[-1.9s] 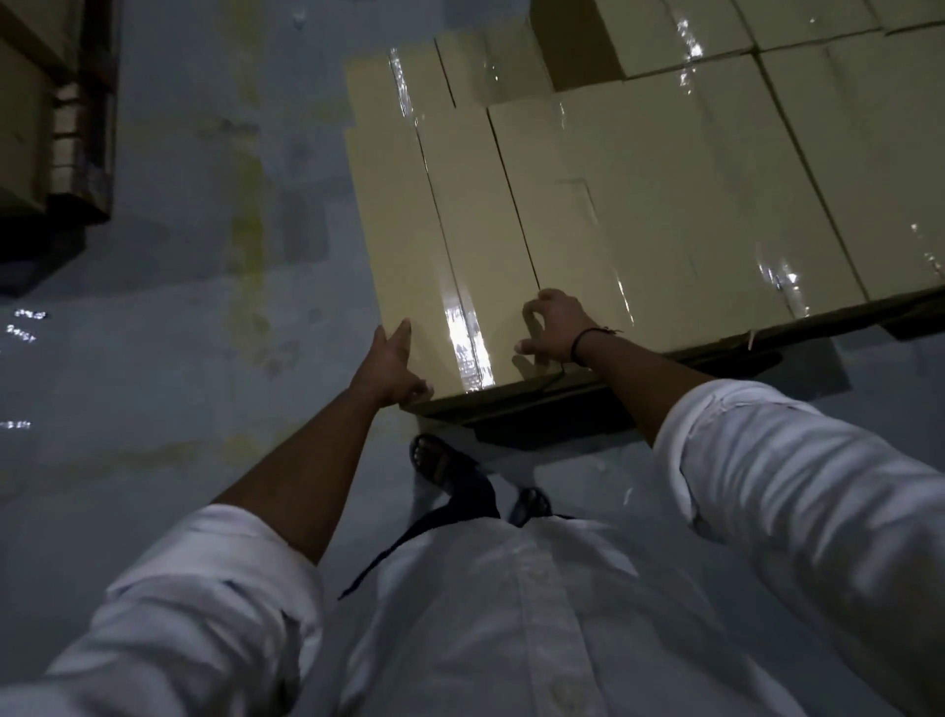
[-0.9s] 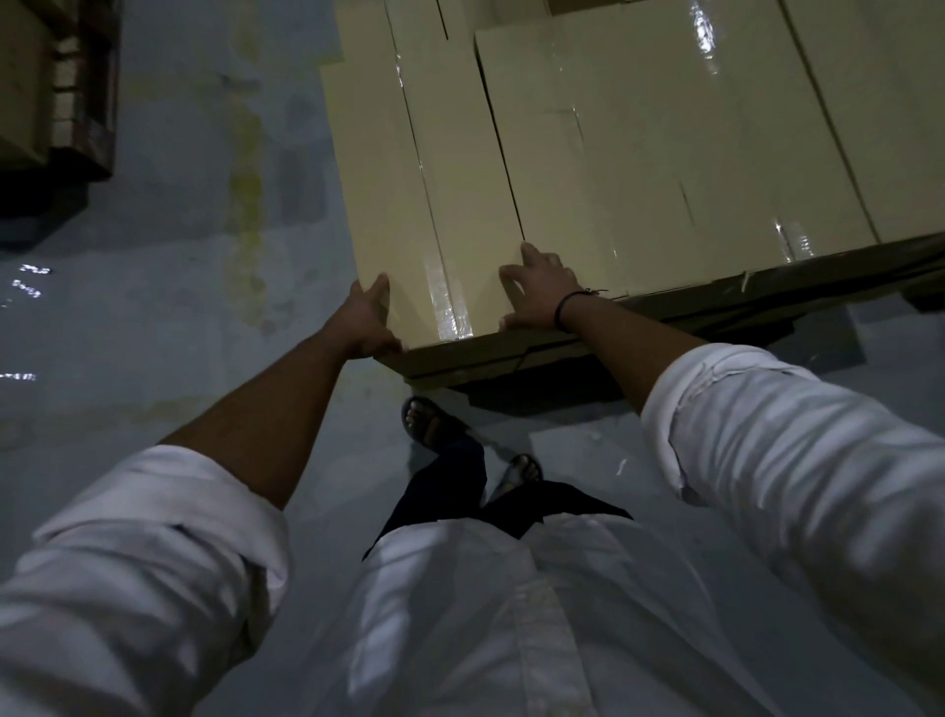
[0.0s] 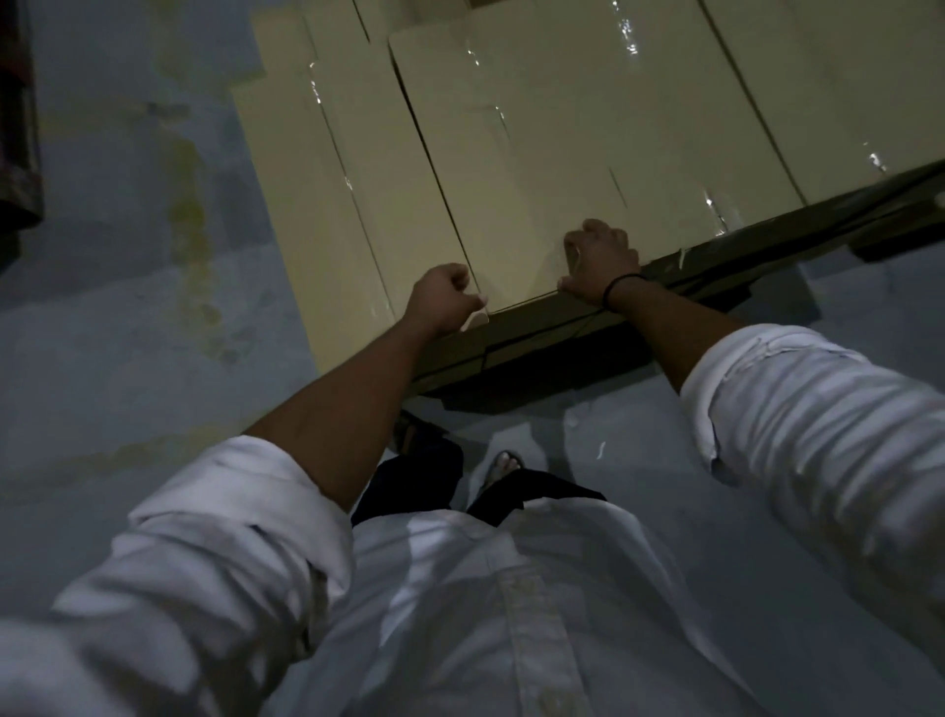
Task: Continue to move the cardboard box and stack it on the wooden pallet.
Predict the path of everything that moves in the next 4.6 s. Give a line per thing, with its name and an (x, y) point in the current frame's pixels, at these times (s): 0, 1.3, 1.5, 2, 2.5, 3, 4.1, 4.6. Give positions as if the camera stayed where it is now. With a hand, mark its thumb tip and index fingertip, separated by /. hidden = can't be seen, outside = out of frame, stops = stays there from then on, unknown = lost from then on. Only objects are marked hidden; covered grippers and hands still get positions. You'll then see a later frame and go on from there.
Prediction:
left hand: (485, 304)/(473, 296) (504, 272)/(492, 273) (505, 281)/(489, 280) (581, 287)/(569, 250) (773, 195)/(769, 167) (920, 156)/(918, 135) unknown
right hand: (560, 284)/(572, 244) (593, 275)/(622, 237) (591, 283)/(619, 236) (624, 305)/(647, 251) (801, 215)/(829, 168) outside (888, 230)/(856, 244) unknown

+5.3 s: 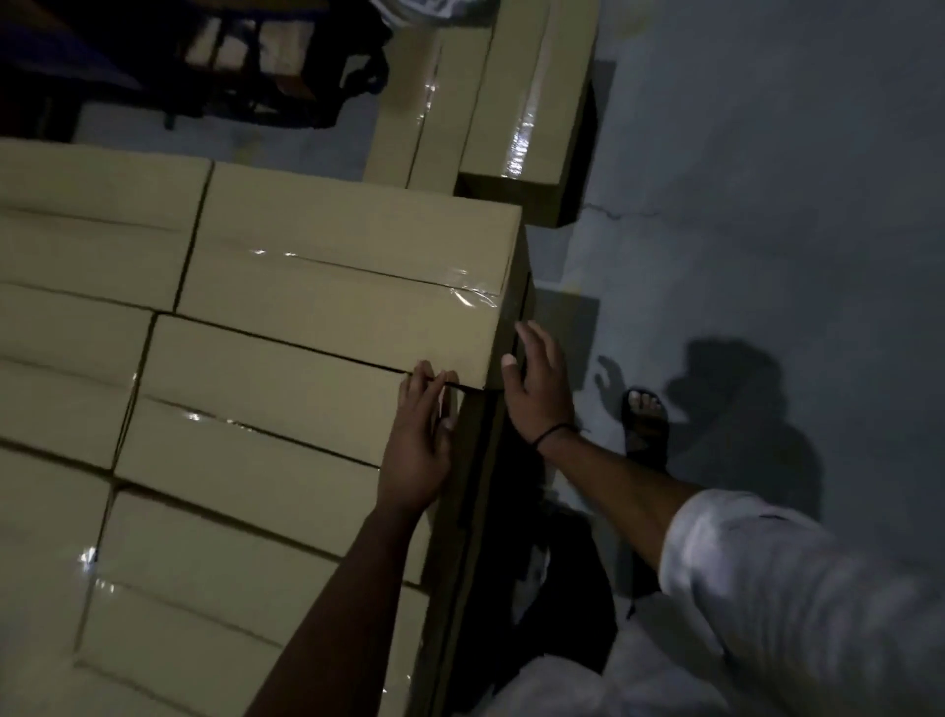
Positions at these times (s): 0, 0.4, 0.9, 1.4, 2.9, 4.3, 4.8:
taped brown cardboard box: (532, 96) (532, 96) (532, 96) (532, 96) (532, 96) (555, 86) outside
left hand: (437, 426)/(433, 378) (383, 539)/(357, 543) (369, 563)/(351, 565) (373, 561)/(360, 561) (449, 79)/(452, 72) (543, 58)/(518, 41) outside
right hand: (504, 357)/(508, 330) (431, 403)/(414, 384) (417, 402)/(392, 365) (426, 409)/(396, 367) (574, 44)/(579, 22) (572, 72)/(586, 63) outside

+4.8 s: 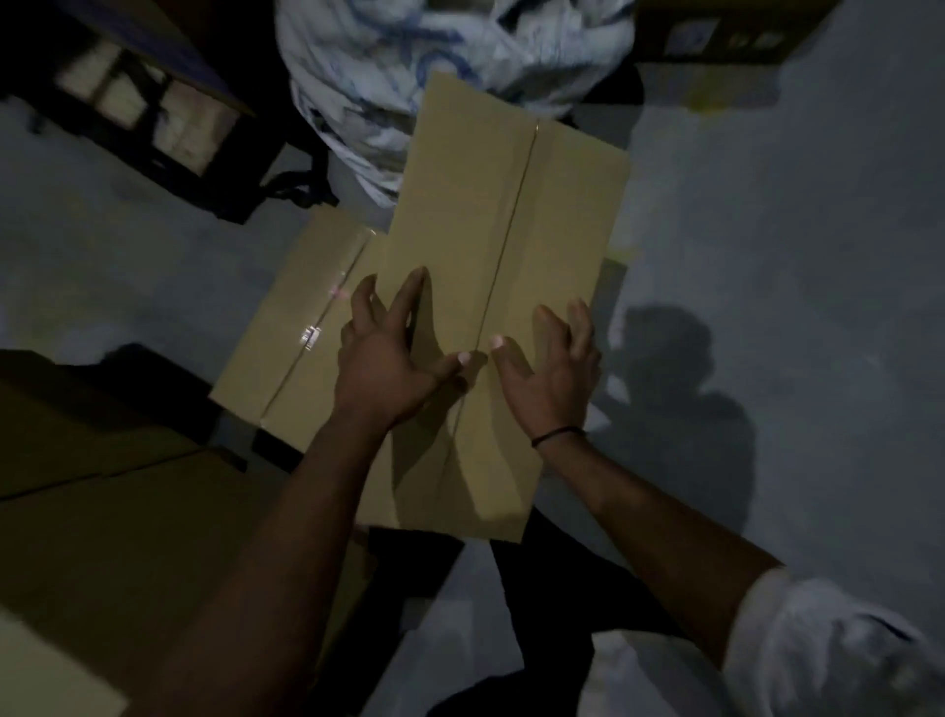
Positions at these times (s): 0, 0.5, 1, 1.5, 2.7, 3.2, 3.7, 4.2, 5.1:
taped brown cardboard box: (487, 313) outside outside outside outside outside outside outside outside
right hand: (497, 343)/(533, 314) outside unknown

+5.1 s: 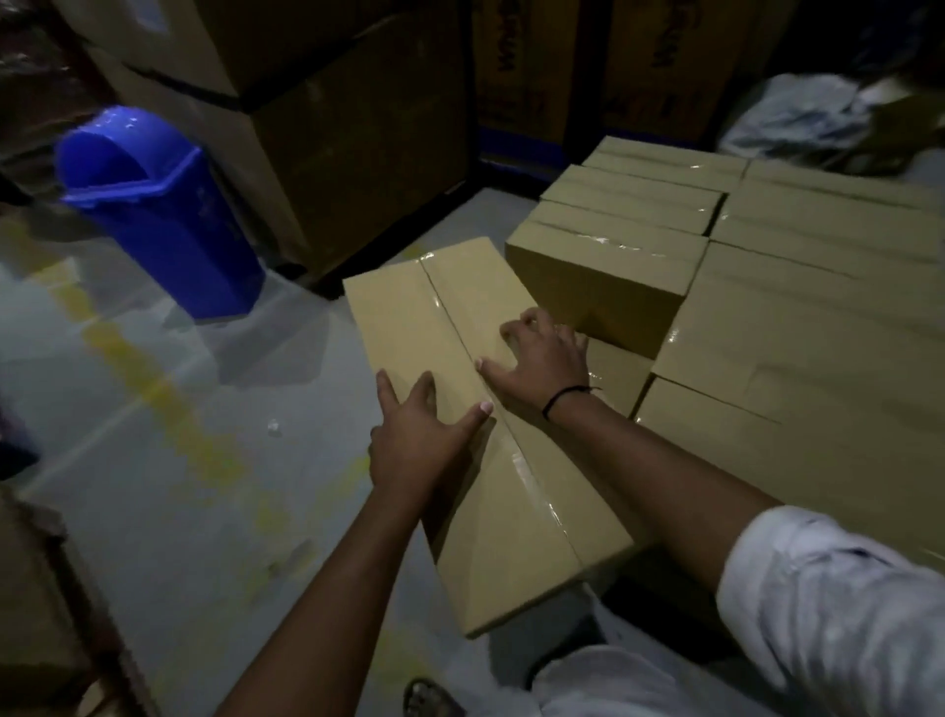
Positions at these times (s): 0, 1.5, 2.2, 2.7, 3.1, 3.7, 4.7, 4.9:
taped brown cardboard box: (487, 407) (523, 379) (538, 388) (537, 364) (560, 352) (564, 349) stops
left hand: (488, 404)/(423, 376) (537, 341)/(512, 329) (457, 322)/(458, 285) (460, 308)/(452, 276) (483, 317)/(476, 284) (484, 316)/(488, 279) (487, 327)/(484, 286) (488, 326)/(484, 285)
right hand: (482, 363)/(505, 336) (523, 322)/(528, 299) (533, 362)/(581, 364) (559, 333)/(602, 325) (594, 326)/(631, 311) (597, 362)/(637, 334) (635, 376)/(648, 351) (634, 371)/(648, 352)

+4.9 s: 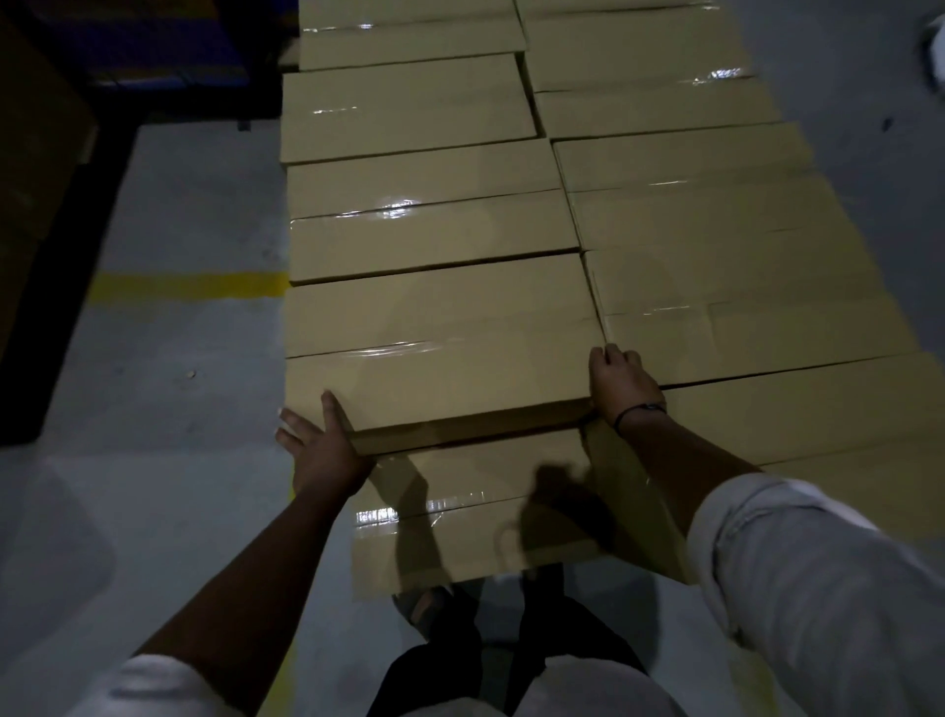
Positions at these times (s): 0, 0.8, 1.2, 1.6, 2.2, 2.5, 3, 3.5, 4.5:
left hand: (380, 454)/(324, 392) (373, 451)/(330, 388) (408, 458)/(378, 401) (520, 503)/(498, 438) (932, 604)/(890, 529) outside outside outside outside
right hand: (603, 396)/(601, 359) (606, 395)/(606, 364) (574, 439)/(584, 388) (583, 488)/(600, 428) outside outside outside outside outside

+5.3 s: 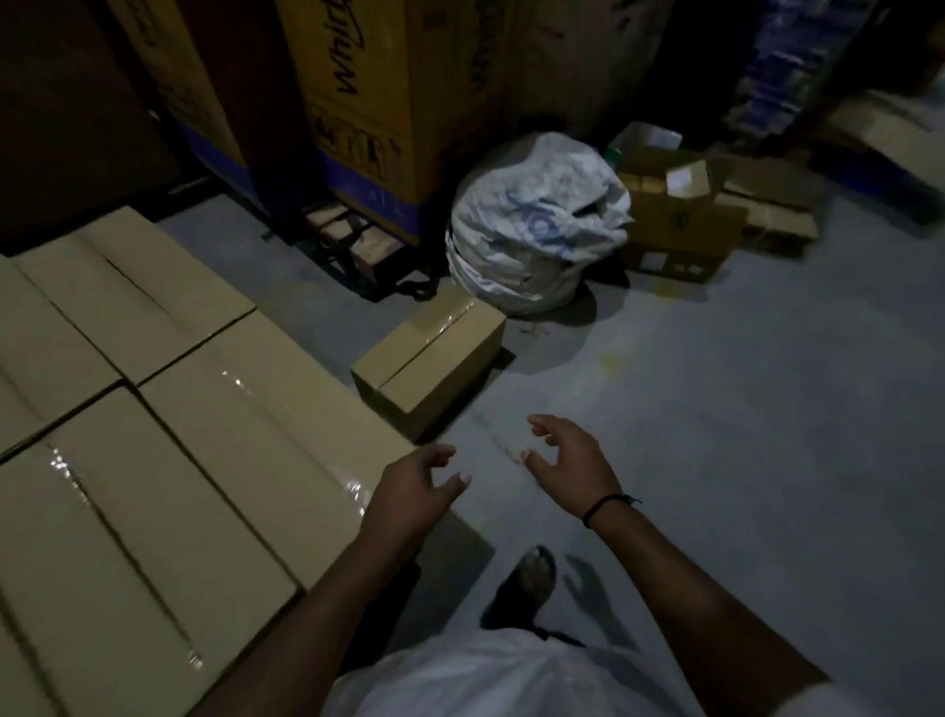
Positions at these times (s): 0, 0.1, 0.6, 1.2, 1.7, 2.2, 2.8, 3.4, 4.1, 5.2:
taped brown cardboard box: (430, 355) (430, 355) (430, 355) (430, 355) (431, 336) (443, 344) (547, 311) (629, 419) (422, 659) hidden
left hand: (468, 474)/(456, 447) (485, 420)/(470, 400) (476, 313)/(459, 314) (460, 258)/(449, 270) (458, 311)/(456, 333) (457, 323)/(451, 352) (564, 276)/(565, 320) (683, 356)/(715, 433) (473, 614)/outside unknown
right hand: (526, 454)/(531, 423) (534, 399)/(535, 372) (498, 273)/(486, 257) (458, 233)/(442, 230) (430, 287)/(412, 293) (455, 318)/(419, 322) (563, 271)/(517, 281) (674, 358)/(612, 373) (432, 608)/(333, 627) unknown

